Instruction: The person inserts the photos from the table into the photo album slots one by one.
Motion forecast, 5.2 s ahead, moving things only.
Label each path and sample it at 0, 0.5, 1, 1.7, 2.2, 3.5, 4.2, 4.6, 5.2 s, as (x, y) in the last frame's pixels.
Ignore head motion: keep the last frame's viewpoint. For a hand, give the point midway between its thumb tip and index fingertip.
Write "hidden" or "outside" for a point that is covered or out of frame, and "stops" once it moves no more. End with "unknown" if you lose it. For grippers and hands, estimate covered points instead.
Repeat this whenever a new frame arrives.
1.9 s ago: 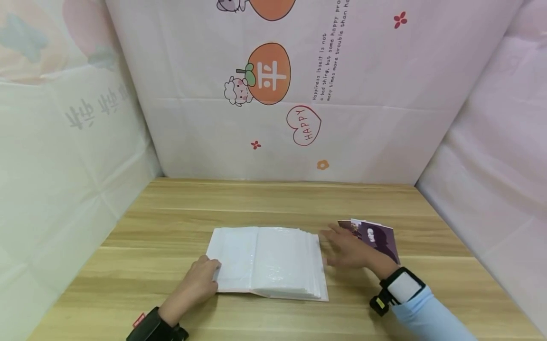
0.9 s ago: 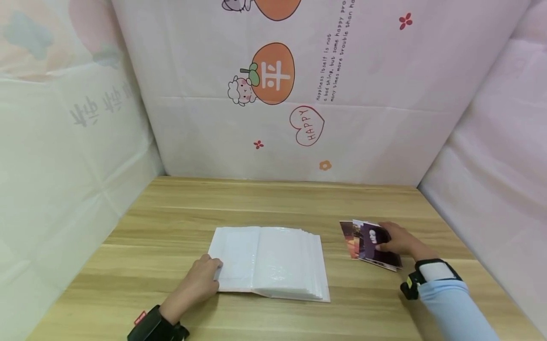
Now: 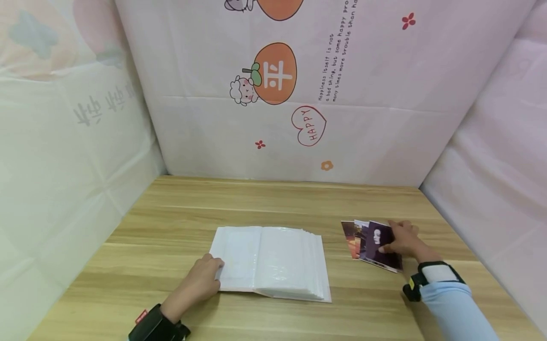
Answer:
dark purple portrait photo: (384, 245) (381, 244) (382, 244) (376, 236) (359, 230) (285, 216) (269, 206) (265, 207) (263, 203)
left hand: (224, 274) (229, 274) (230, 275) (232, 275) (231, 276) (233, 281) (234, 280) (234, 281) (242, 275)
right hand: (390, 236) (393, 229) (394, 228) (389, 218) (371, 212) (296, 199) (288, 191) (284, 193) (282, 189)

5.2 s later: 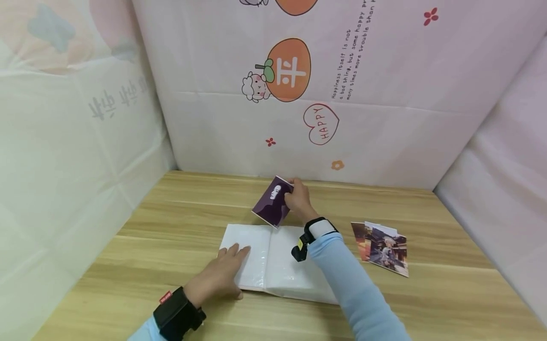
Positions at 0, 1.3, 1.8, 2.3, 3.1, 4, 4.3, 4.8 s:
dark purple portrait photo: (273, 202) (265, 204) (266, 198) (266, 200) (265, 204) (257, 213) (256, 218) (255, 221)
right hand: (292, 188) (282, 190) (283, 186) (284, 187) (282, 191) (274, 198) (271, 203) (270, 207)

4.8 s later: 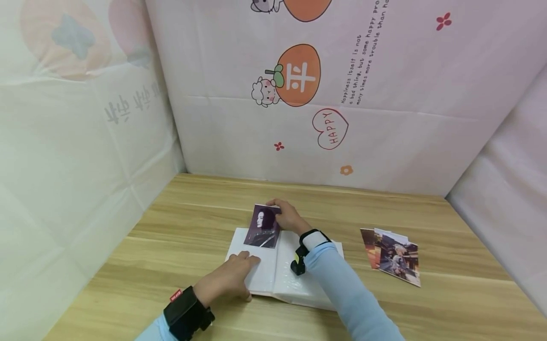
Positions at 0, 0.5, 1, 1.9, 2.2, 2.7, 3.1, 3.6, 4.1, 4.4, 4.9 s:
dark purple portrait photo: (262, 225) (261, 232) (261, 237) (259, 250) (259, 254) stops
right hand: (278, 211) (275, 217) (272, 221) (269, 230) (269, 232) (269, 232) (275, 230) (301, 248) (322, 261) (325, 265) (325, 266)

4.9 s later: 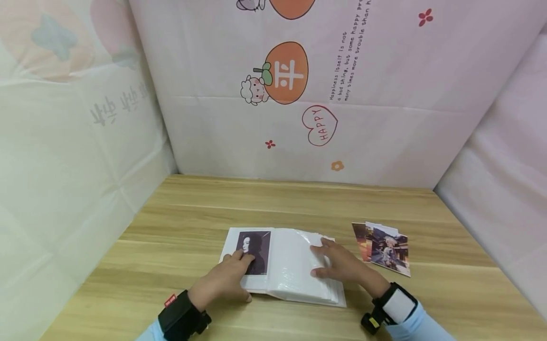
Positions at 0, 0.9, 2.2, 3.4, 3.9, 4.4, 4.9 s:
colorful photo of a white-haired character: (390, 252) (390, 252) (389, 250) (390, 249) (388, 248) (386, 247) (385, 240)
left hand: (258, 278) (293, 288) stops
right hand: (318, 260) (320, 260) (373, 235) (401, 235) (404, 229) (404, 230) (401, 222)

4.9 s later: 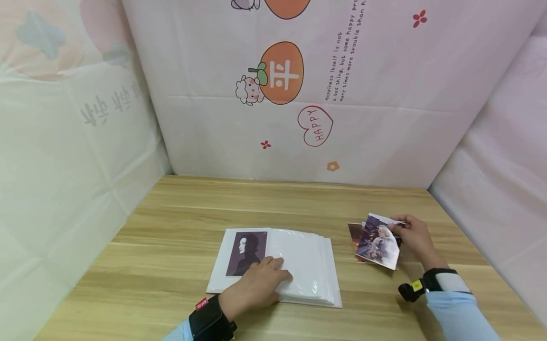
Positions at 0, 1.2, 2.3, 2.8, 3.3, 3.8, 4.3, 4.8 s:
colorful photo of a white-haired character: (380, 241) (332, 218) (303, 206) (298, 205) stops
right hand: (396, 222) (347, 199) (321, 193) (318, 193) stops

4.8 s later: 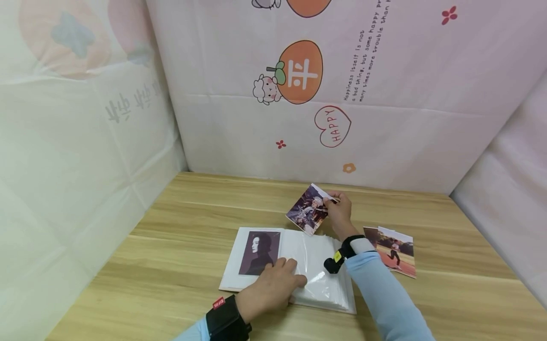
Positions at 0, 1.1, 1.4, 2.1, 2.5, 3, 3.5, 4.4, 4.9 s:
colorful photo of a white-haired character: (311, 209) (313, 213) (312, 215) (311, 223) (310, 231) (309, 238) (309, 242) (306, 255) (305, 259)
right hand: (332, 197) (329, 196) (328, 198) (323, 205) (318, 212) (319, 218) (319, 223) (313, 232) (312, 234)

